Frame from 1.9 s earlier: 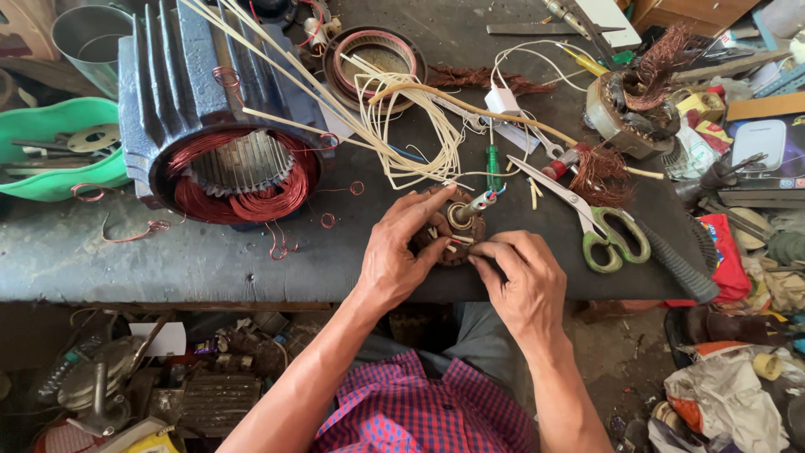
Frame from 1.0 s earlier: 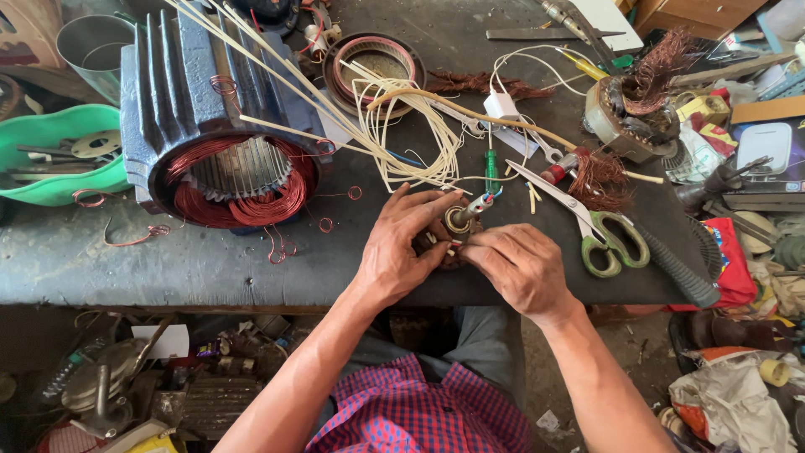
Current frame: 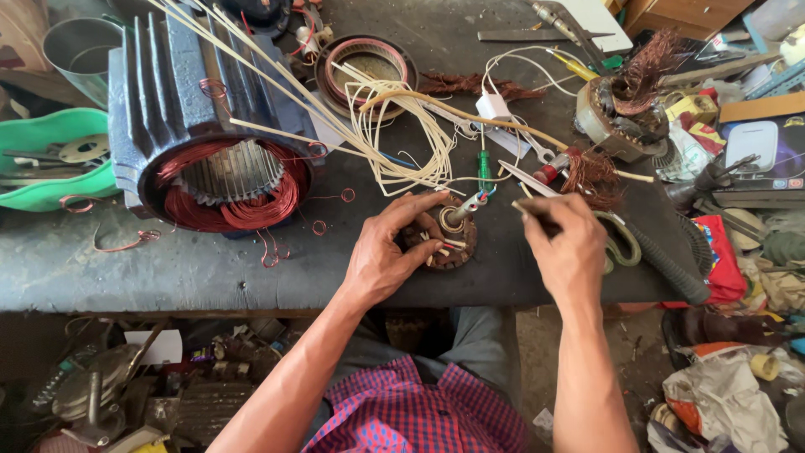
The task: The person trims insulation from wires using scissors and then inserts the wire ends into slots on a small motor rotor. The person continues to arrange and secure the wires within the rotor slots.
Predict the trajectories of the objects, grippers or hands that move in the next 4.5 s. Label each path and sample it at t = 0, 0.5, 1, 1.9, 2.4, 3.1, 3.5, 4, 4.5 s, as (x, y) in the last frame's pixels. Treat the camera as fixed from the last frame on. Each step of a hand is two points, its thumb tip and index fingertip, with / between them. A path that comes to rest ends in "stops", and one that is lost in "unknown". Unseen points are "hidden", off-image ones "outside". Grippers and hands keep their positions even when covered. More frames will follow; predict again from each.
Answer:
short cream insulation sleeve: (519, 208) (484, 255) (476, 253) (458, 241) (442, 238) (435, 235) (438, 231) (453, 238) hidden
left hand: (436, 249)/(445, 192) (437, 247)/(447, 196) (437, 247)/(449, 196) (420, 237)/(425, 179) (416, 227)/(413, 175) (418, 228)/(413, 173) (453, 241)/(453, 178) (454, 248)/(464, 192) (459, 253)/(463, 194)
right hand: (527, 215)/(526, 200) (486, 259)/(494, 246) (477, 257)/(489, 243) (452, 240)/(458, 234) (439, 237)/(441, 231) (453, 243)/(457, 229) (469, 236)/(476, 223) (473, 243)/(474, 233) (469, 246)/(470, 234)

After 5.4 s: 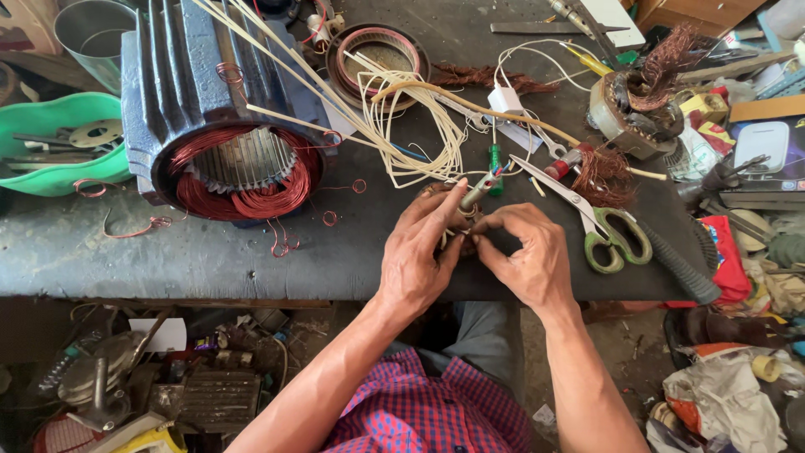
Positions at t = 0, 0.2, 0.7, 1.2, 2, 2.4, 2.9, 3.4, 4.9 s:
left hand: (461, 238)/(463, 181) (461, 241)/(470, 182) (455, 238)/(459, 177) (457, 239)/(452, 184) (461, 240)/(454, 184) (460, 241)/(453, 184) stops

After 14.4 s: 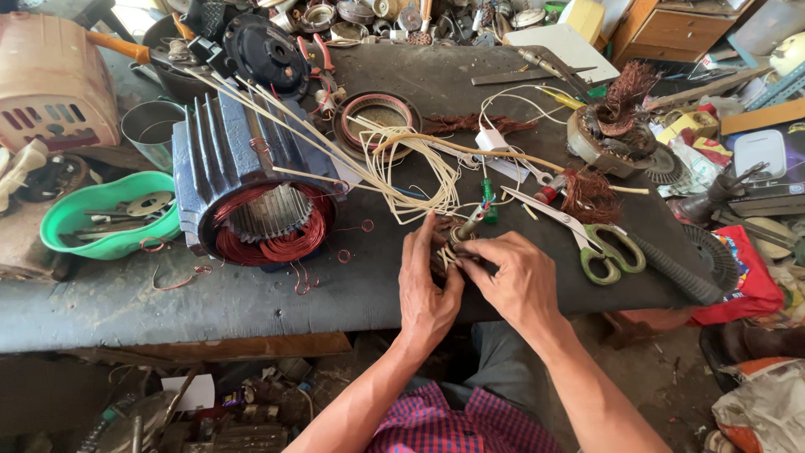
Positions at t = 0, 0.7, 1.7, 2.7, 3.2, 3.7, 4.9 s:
left hand: (449, 267)/(429, 211) (442, 246)/(449, 195) (441, 243)/(461, 191) (443, 260)/(447, 201) (436, 258)/(442, 199) (441, 256)/(434, 196) (438, 256)/(426, 190)
right hand: (463, 262)/(463, 246) (470, 255)/(468, 245) (461, 255)/(464, 241) (483, 267)/(479, 253) (471, 273)/(464, 260) (478, 267)/(472, 254) (477, 230)/(487, 223)

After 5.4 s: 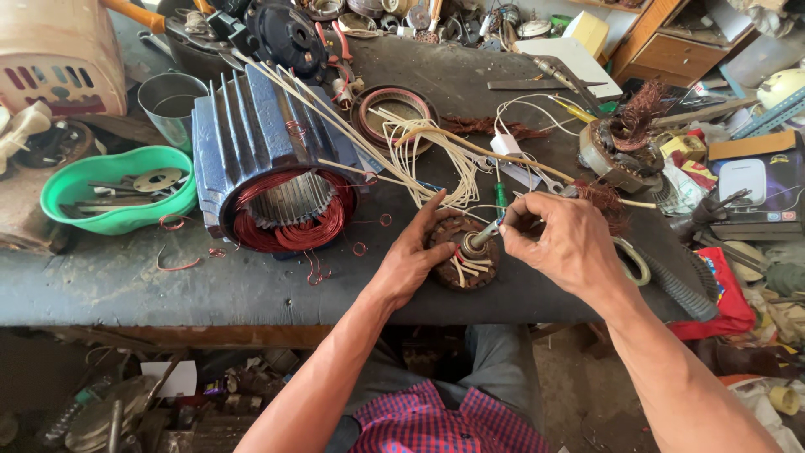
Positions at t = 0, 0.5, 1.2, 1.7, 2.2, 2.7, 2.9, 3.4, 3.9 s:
right hand: (505, 232)/(514, 221) (523, 213)/(531, 207) (521, 229)/(530, 220) (517, 231)/(519, 226) (519, 229)/(513, 220) (523, 227)/(511, 219) (515, 223)/(510, 214) (524, 221)/(523, 211) (525, 227)/(532, 222)

